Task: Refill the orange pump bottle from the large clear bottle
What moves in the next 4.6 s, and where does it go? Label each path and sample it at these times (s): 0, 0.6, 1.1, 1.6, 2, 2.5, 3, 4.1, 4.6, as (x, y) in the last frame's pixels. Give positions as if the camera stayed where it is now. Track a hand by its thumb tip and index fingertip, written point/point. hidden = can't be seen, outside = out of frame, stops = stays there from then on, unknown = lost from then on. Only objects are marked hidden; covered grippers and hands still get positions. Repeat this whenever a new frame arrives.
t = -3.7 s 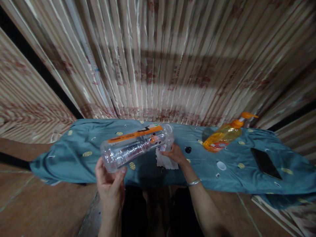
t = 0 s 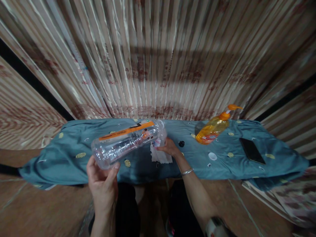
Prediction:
left hand: (121, 160)/(99, 151) (120, 160)/(98, 152) (121, 160)/(103, 155) stops

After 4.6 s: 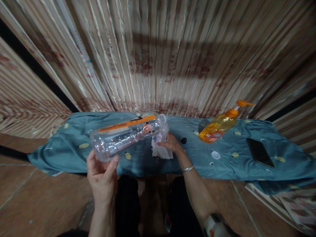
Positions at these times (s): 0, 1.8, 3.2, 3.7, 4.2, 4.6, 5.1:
large clear bottle with orange label: (127, 136) (129, 139) (135, 141) (132, 142) (130, 142) stops
left hand: (120, 154)/(102, 147) (124, 158)/(98, 143) (125, 158)/(109, 146) unknown

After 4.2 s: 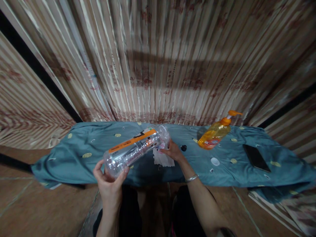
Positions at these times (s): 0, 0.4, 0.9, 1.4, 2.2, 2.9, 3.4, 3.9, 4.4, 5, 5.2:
left hand: (128, 166)/(105, 161) (127, 164)/(113, 161) (127, 167)/(111, 162) (129, 168)/(109, 162) (126, 167)/(112, 163) (124, 166)/(112, 163) (126, 168)/(110, 164) (129, 170)/(111, 164) (128, 169)/(110, 164) (125, 165)/(110, 162) (125, 165)/(111, 161)

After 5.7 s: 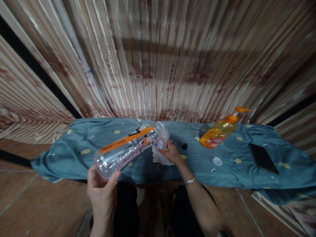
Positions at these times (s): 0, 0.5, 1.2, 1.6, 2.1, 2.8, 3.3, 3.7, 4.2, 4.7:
left hand: (119, 168)/(103, 163) (122, 169)/(103, 164) (123, 172)/(103, 166) stops

